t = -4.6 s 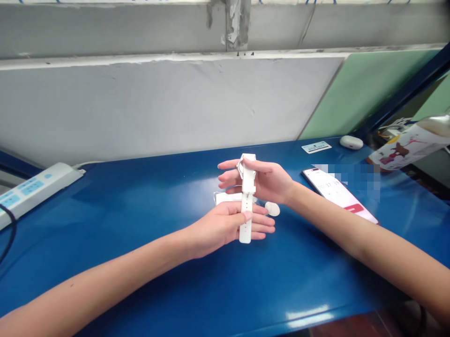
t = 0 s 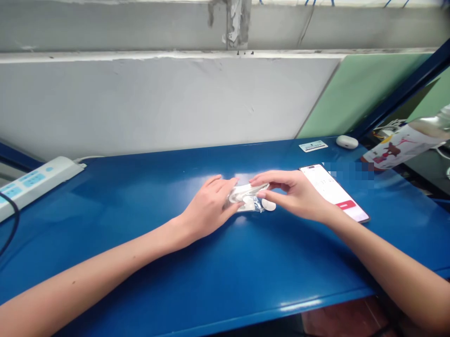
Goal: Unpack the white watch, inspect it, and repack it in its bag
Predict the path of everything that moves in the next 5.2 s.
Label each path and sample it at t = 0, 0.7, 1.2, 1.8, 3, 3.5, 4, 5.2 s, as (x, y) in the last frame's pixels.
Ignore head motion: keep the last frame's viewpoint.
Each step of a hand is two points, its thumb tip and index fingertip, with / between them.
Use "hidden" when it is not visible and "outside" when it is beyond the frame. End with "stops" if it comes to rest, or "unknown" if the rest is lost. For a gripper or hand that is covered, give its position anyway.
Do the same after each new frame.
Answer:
white wristwatch: (248, 191) (270, 186) (262, 189) (256, 191) hidden hidden hidden hidden
right hand: (259, 195)/(252, 187) (279, 190)/(274, 183) (269, 195)/(263, 188) (268, 196)/(262, 195) (258, 222)/(249, 201) (266, 203)/(257, 187) (261, 209)/(250, 197) (248, 222)/(245, 202)

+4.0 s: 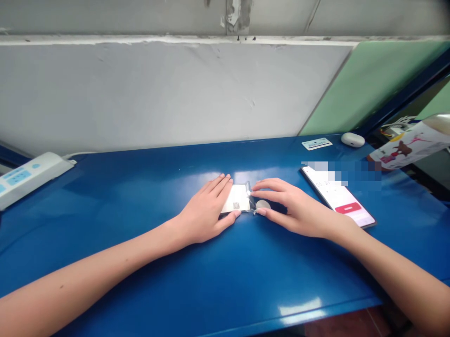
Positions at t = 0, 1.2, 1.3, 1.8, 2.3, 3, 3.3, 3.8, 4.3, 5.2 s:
white wristwatch: hidden hidden hidden hidden hidden (261, 185) (255, 194) (250, 198) (250, 201) (244, 197)
clear plastic bag with white card and round tag: (237, 198) (237, 199) (237, 199) (238, 199) (242, 201) (256, 187) (254, 198) (251, 203) (251, 203) (245, 201)
left hand: (239, 213)/(233, 183) (239, 213)/(235, 183) (239, 213)/(235, 184) (239, 213)/(234, 184) (240, 217)/(245, 187) (240, 220)/(238, 177) (238, 224)/(237, 171) (239, 230)/(243, 182) (242, 230)/(240, 185) (241, 227)/(238, 182)
right hand: (261, 212)/(249, 199) (247, 226)/(244, 203) (245, 226)/(245, 208) (255, 201)/(247, 193) (262, 191)/(247, 184) (276, 169)/(273, 174) (265, 176)/(259, 179) (261, 185)/(252, 176) (262, 221)/(252, 177) (259, 225)/(250, 176)

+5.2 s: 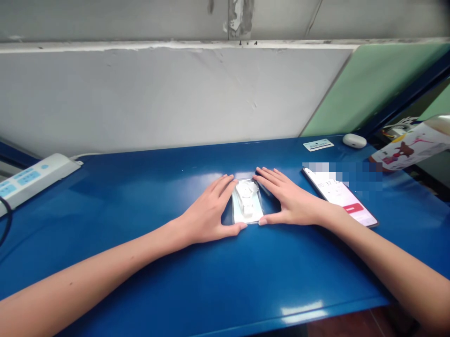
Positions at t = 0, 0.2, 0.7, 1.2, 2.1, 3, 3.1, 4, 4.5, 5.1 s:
left hand: (243, 227)/(240, 182) (243, 226)/(241, 181) (242, 225)/(238, 179) (237, 207)/(236, 184) (238, 214)/(235, 183) (240, 212)/(231, 183) (240, 209)/(231, 182) (235, 210)/(235, 183) stops
right hand: (261, 225)/(252, 176) (262, 225)/(254, 175) (261, 221)/(254, 176) (264, 200)/(273, 198) (264, 208)/(253, 177) (268, 212)/(258, 177) (268, 212)/(256, 177) (264, 198)/(255, 177) (254, 208)/(250, 179) (265, 193)/(246, 182)

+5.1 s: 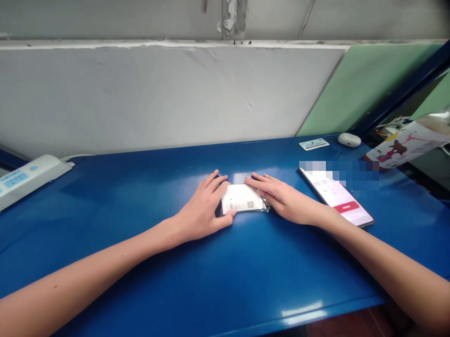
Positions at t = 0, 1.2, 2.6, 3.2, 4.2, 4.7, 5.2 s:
white wristwatch: hidden hidden (260, 191) (263, 191) (280, 156) (259, 176) (253, 176)
left hand: (233, 213)/(233, 191) (228, 211)/(231, 186) (232, 206)/(229, 184) (233, 208)/(229, 184) (231, 210)/(228, 186) (231, 200)/(220, 161) (226, 194)/(239, 188)
right hand: (260, 193)/(241, 182) (263, 196)/(251, 186) (267, 193)/(260, 187) (264, 199)/(259, 187) (294, 157)/(283, 149) (274, 176)/(262, 165) (241, 190)/(243, 174)

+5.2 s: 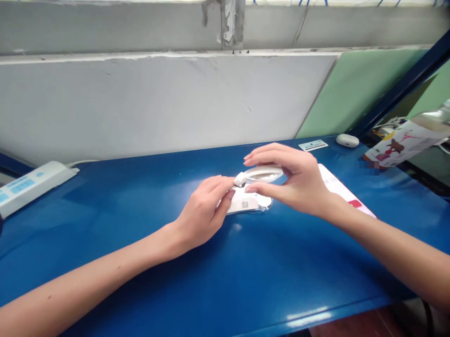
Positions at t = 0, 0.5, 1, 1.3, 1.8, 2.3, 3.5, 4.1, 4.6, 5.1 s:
white wristwatch: (256, 175) (240, 168) (239, 171) (234, 166) (232, 168) (235, 164) (237, 173) stops
left hand: (230, 194)/(242, 188) (247, 186)/(256, 191) (250, 191)/(258, 194) (244, 183)/(255, 192) (244, 189)/(256, 199) (245, 189)/(256, 201) (250, 193)/(254, 201) (252, 196)/(263, 206) (250, 196)/(262, 208) (251, 195)/(257, 204)
right hand: (245, 188)/(246, 172) (233, 145)/(222, 156) (236, 154)/(219, 160) (230, 151)/(215, 157) (230, 150)/(213, 157) (235, 144)/(216, 151) (226, 147)/(229, 161) (225, 158)/(207, 164) (225, 163)/(210, 159) (236, 142)/(209, 156)

